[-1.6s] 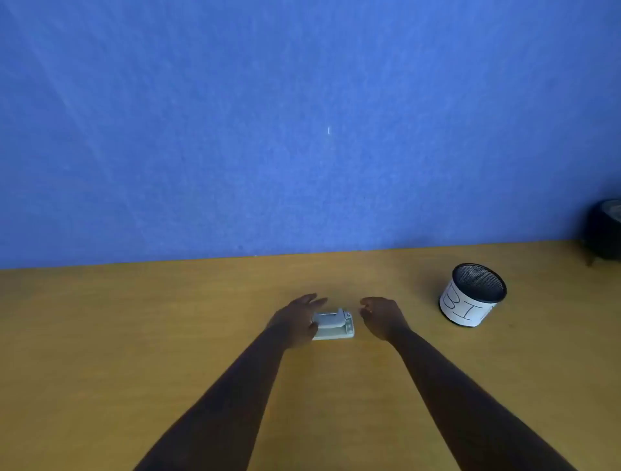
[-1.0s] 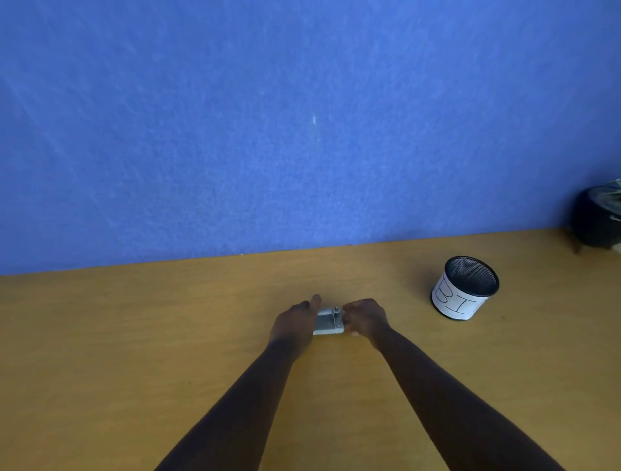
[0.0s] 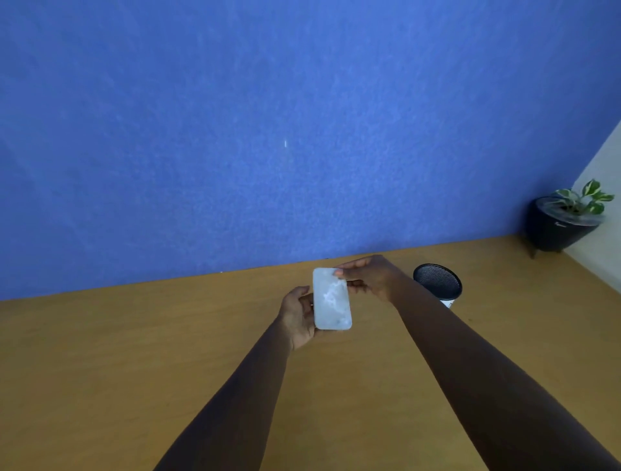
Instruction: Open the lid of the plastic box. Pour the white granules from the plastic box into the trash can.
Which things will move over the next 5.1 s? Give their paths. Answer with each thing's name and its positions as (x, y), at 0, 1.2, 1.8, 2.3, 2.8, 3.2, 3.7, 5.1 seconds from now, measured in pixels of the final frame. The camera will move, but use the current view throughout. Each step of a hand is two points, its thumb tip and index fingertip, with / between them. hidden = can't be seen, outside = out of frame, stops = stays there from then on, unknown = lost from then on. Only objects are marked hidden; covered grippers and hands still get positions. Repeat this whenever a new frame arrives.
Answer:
grey hole punch: (332, 300) (320, 300) (319, 302) (289, 294) (271, 291) (268, 295) (254, 298) (379, 261)
translucent plastic lid: (332, 299) (320, 298) (319, 301) (318, 283) (327, 312) (302, 327) (279, 333) (281, 331)
pile of white paper bits: hidden hidden hidden (293, 286) (276, 288) (273, 293) (259, 297) (377, 260)
left hand: (309, 289)/(333, 295) (319, 288)/(332, 288) (316, 291)/(330, 290) (287, 289)/(296, 285) (264, 285)/(279, 278) (262, 290)/(278, 283) (249, 291)/(262, 285) (362, 238)/(379, 248)
right hand: (335, 275)/(334, 273) (305, 271)/(304, 268) (303, 273)/(300, 267) (313, 254)/(306, 249) (344, 304)/(340, 298) (323, 335)/(317, 333) (304, 337)/(301, 340) (423, 306)/(449, 271)

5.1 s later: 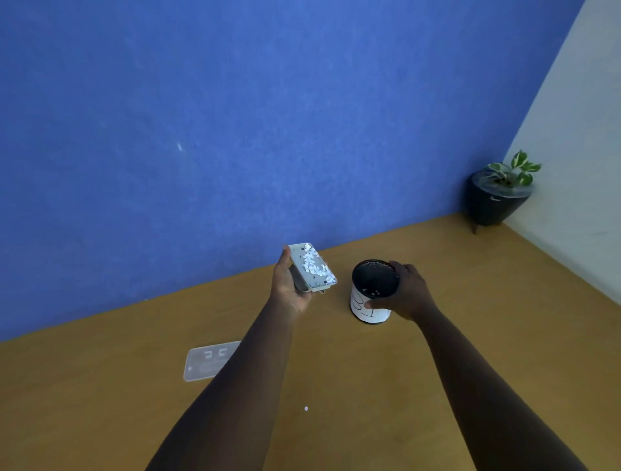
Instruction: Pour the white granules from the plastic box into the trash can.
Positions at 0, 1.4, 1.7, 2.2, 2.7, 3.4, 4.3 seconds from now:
grey hole punch: (310, 268) (385, 256) (396, 261) (365, 251) (366, 252) (369, 255) (390, 249)
pile of white paper bits: (313, 264) hidden hidden (377, 291) stops
left hand: (291, 245)/(314, 251) (401, 254)/(387, 248) (415, 270)/(398, 250) (351, 228)/(368, 236) (364, 227)/(367, 236) (368, 230)/(371, 239) (406, 253)/(398, 243)
right hand: (365, 308)/(390, 264) (366, 302)/(388, 264) (369, 300)/(382, 268) (366, 303)/(385, 263) (367, 296)/(390, 260) (377, 274)/(391, 251) (386, 278)/(396, 258)

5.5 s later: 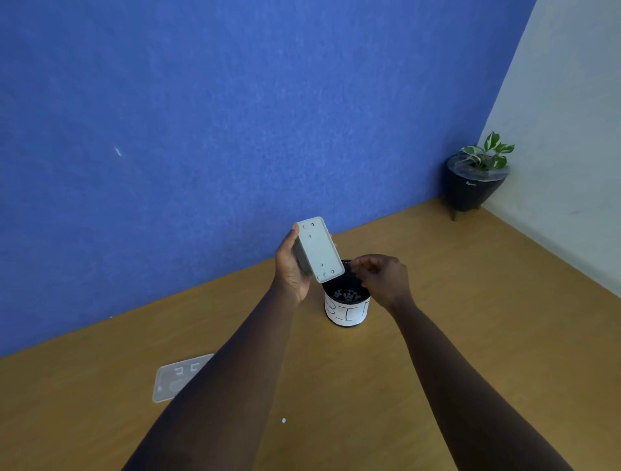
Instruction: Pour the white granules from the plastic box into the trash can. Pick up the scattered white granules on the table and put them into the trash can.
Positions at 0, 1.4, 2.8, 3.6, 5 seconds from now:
grey hole punch: (318, 250) (180, 341) (183, 341) (183, 336) (179, 338)
left hand: (299, 224)/(324, 229) (151, 320)/(183, 320) (155, 320)/(186, 321) (157, 315)/(186, 315) (149, 320)/(182, 317)
right hand: (358, 266)/(349, 265) (273, 387)/(255, 390) (256, 391)/(254, 392) (351, 276)/(359, 280) (257, 391)/(254, 377)

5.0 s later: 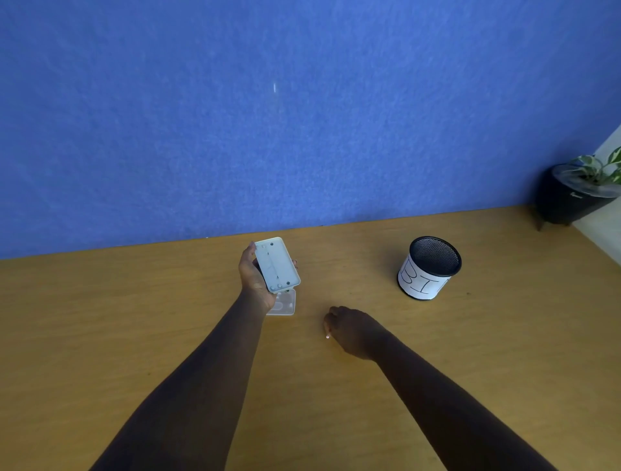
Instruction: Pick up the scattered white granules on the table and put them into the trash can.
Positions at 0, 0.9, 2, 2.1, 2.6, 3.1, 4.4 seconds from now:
grey hole punch: (277, 265) (277, 266) (275, 265) (273, 265) (273, 264) (268, 266) (247, 269)
left hand: (257, 243)/(281, 248) (257, 243)/(282, 250) (253, 242)/(279, 248) (253, 242)/(277, 249) (252, 241)/(277, 247) (247, 243)/(273, 248) (223, 249)/(251, 253)
right hand: (329, 329)/(326, 318) (324, 328)/(324, 324) (444, 248)/(440, 248) (443, 248)/(439, 248) (447, 249)/(425, 252) (434, 237)/(423, 237) (381, 240)/(373, 235)

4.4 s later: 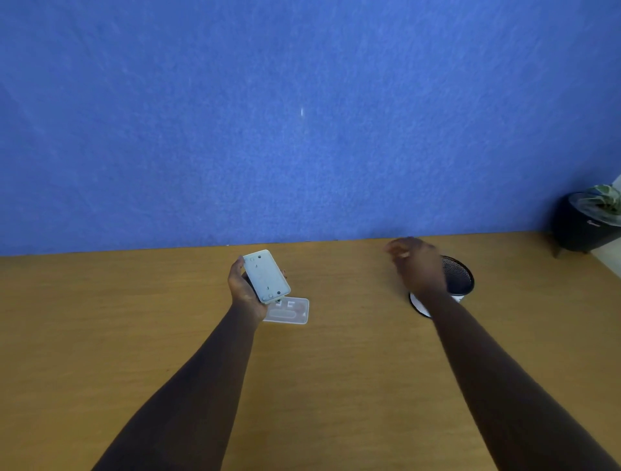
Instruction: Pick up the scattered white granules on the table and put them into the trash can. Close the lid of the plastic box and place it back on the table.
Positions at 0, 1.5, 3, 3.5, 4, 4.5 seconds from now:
grey hole punch: (265, 277) (253, 286) (273, 270) (275, 266) (279, 267) (294, 282)
translucent plastic lid: (287, 311) (299, 259) (276, 263) (275, 259) (278, 264) (293, 281)
left hand: (244, 256)/(269, 261) (234, 265)/(254, 268) (250, 252)/(276, 250) (255, 250)/(279, 249) (267, 245)/(282, 248) (287, 253)/(283, 260)
right hand: (394, 256)/(387, 251) (312, 268)/(306, 272) (272, 277)/(291, 249) (267, 269)/(286, 258) (289, 264)/(292, 264) (306, 279)/(312, 278)

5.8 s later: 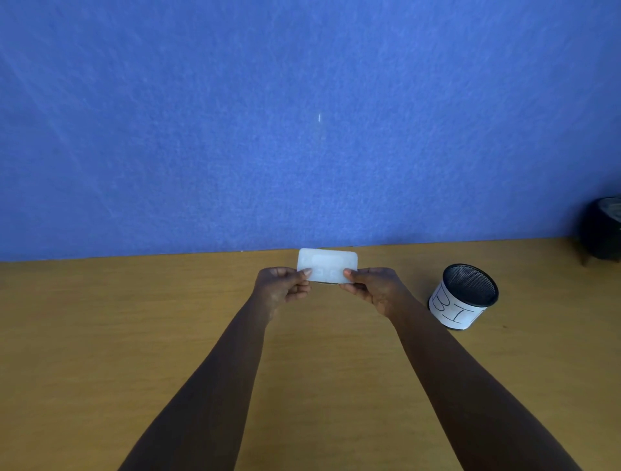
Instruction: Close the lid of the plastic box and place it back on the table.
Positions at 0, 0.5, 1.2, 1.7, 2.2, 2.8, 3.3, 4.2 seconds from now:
grey hole punch: (327, 266) (321, 276) (324, 273) (324, 269) (321, 278) (328, 290) (336, 297) (320, 305)
left hand: (311, 271)/(307, 279) (305, 260)/(306, 262) (302, 261)/(300, 261) (312, 271)/(313, 274) (296, 284)/(309, 274) (298, 278)/(311, 282) (319, 277)/(328, 288) (308, 298)/(307, 304)
right hand: (344, 274)/(345, 278) (339, 280)/(344, 282) (342, 268)/(341, 266) (344, 266)/(345, 264) (348, 288)/(344, 277) (332, 276)/(329, 271) (334, 272)/(331, 280) (342, 320)/(341, 307)

